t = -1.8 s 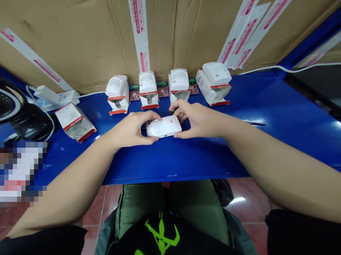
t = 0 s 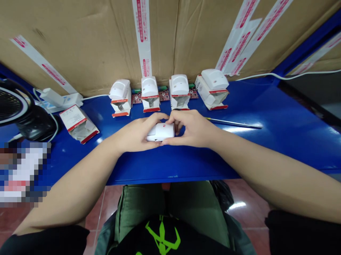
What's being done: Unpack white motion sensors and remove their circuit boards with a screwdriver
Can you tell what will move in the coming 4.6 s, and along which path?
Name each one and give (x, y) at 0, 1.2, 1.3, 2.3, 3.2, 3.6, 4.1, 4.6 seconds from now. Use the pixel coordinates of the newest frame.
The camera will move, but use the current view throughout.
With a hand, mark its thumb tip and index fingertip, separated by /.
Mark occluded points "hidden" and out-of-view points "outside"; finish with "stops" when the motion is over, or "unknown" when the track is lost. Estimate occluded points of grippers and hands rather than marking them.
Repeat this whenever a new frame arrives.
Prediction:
white motion sensor front cover: (161, 132) (150, 130) (150, 130) (144, 128) (140, 124) (135, 124) stops
yellow and black screwdriver: (229, 123) (258, 54) (266, 33) (208, 130) (208, 125) (209, 125) (227, 131) (227, 131)
left hand: (161, 143)/(167, 123) (156, 141)/(163, 127) (156, 141)/(162, 127) (152, 137)/(157, 127) (152, 126)/(154, 123) (151, 125)/(153, 123) (140, 135)/(143, 120) (138, 134)/(141, 121)

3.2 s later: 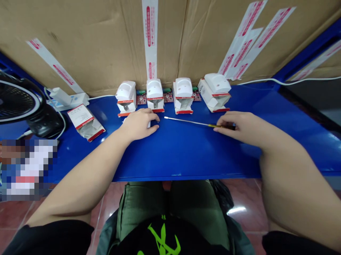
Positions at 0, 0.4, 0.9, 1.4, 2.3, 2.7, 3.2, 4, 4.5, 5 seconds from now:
white motion sensor front cover: (145, 124) (140, 123) (141, 124) (139, 124) (150, 125) (153, 125) (153, 125) (156, 123) stops
yellow and black screwdriver: (212, 126) (213, 126) (231, 131) stops
tiny screw: hidden hidden hidden hidden (166, 130) (165, 128) (164, 124) stops
left hand: (156, 126)/(158, 123) (156, 125)/(158, 123) (145, 134)/(148, 120) (143, 134)/(146, 121) (157, 137)/(159, 120) (160, 139)/(163, 123) (161, 137)/(162, 122) (165, 136)/(163, 116) (165, 137)/(163, 117) (164, 133)/(161, 116)
right hand: (209, 128)/(219, 131) (202, 124)/(206, 125) (155, 127)/(151, 127) (155, 127)/(153, 130) (164, 132)/(166, 127) (164, 130)/(166, 127) (162, 127)/(164, 126) (161, 130)/(168, 121) (161, 129)/(168, 122) (160, 127)/(166, 121)

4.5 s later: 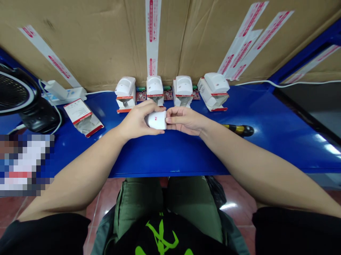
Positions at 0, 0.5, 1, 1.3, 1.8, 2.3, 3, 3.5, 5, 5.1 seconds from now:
yellow and black screwdriver: (230, 128) (230, 128) (230, 128) (230, 128) (207, 122) stops
left hand: (165, 134)/(163, 114) (163, 130)/(161, 113) (165, 130)/(161, 113) (164, 130)/(160, 112) (155, 130)/(160, 117) (158, 129)/(164, 120) (159, 130)/(163, 123) stops
right hand: (161, 125)/(168, 119) (161, 123)/(166, 118) (165, 121)/(168, 118) (164, 120)/(169, 116) (194, 123)/(194, 123) (196, 123)/(192, 126) stops

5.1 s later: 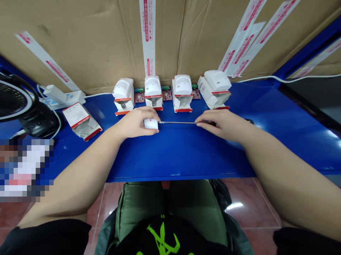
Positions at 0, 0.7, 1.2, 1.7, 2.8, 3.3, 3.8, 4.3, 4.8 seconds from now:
yellow and black screwdriver: (206, 123) (205, 123) (205, 123) (206, 123) (209, 120) (207, 120) (207, 121) (202, 125) (207, 116)
right hand: (196, 123)/(192, 127) (195, 123)/(192, 127) (195, 123)/(191, 127) (195, 123)/(191, 127) (196, 120)/(196, 124) (195, 122)/(191, 125) (192, 123)/(198, 127) (188, 129)/(199, 128) (187, 119)/(180, 121)

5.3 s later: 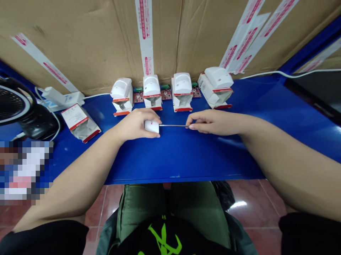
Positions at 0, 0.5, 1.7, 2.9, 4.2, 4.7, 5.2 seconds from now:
white motion sensor front cover: (151, 127) (150, 127) (154, 130) (160, 133) hidden (152, 130) (152, 130)
yellow and black screwdriver: (205, 127) (210, 124) (213, 132) (216, 136) (231, 130) stops
left hand: (159, 137)/(161, 126) (158, 137)/(161, 127) (162, 141)/(166, 128) (169, 142)/(171, 129) (103, 99)/(96, 102) (88, 103)/(83, 107) (95, 102)/(90, 103)
right hand: (185, 130)/(189, 132) (182, 127)/(191, 129) (180, 132)/(185, 139) (175, 134)/(181, 141) (119, 144)/(116, 143) (88, 145)/(87, 148) (109, 148)/(96, 150)

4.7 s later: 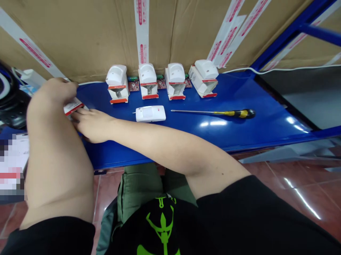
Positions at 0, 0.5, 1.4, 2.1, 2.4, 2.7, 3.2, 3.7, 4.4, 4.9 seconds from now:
clear plastic bag: hidden (95, 121) (158, 94) (159, 94) (158, 93) (160, 93) (157, 90) (161, 94) (161, 94) (163, 92)
left hand: (81, 88)/(74, 93) (89, 88)/(82, 90) (151, 101)/(154, 93) (142, 103)/(153, 88) (150, 103)/(147, 94) (150, 98)/(151, 88) (145, 96)/(147, 94) (144, 96)/(150, 101) (148, 94)/(148, 101) (149, 94)/(150, 101)
right hand: (84, 132)/(84, 134) (112, 130)/(97, 133) (169, 93)/(171, 94) (164, 109)/(163, 98) (169, 98)/(172, 99) (175, 94)/(172, 96) (170, 103)/(166, 100) (173, 93)/(168, 85) (163, 94)/(163, 98) (167, 90)/(174, 94)

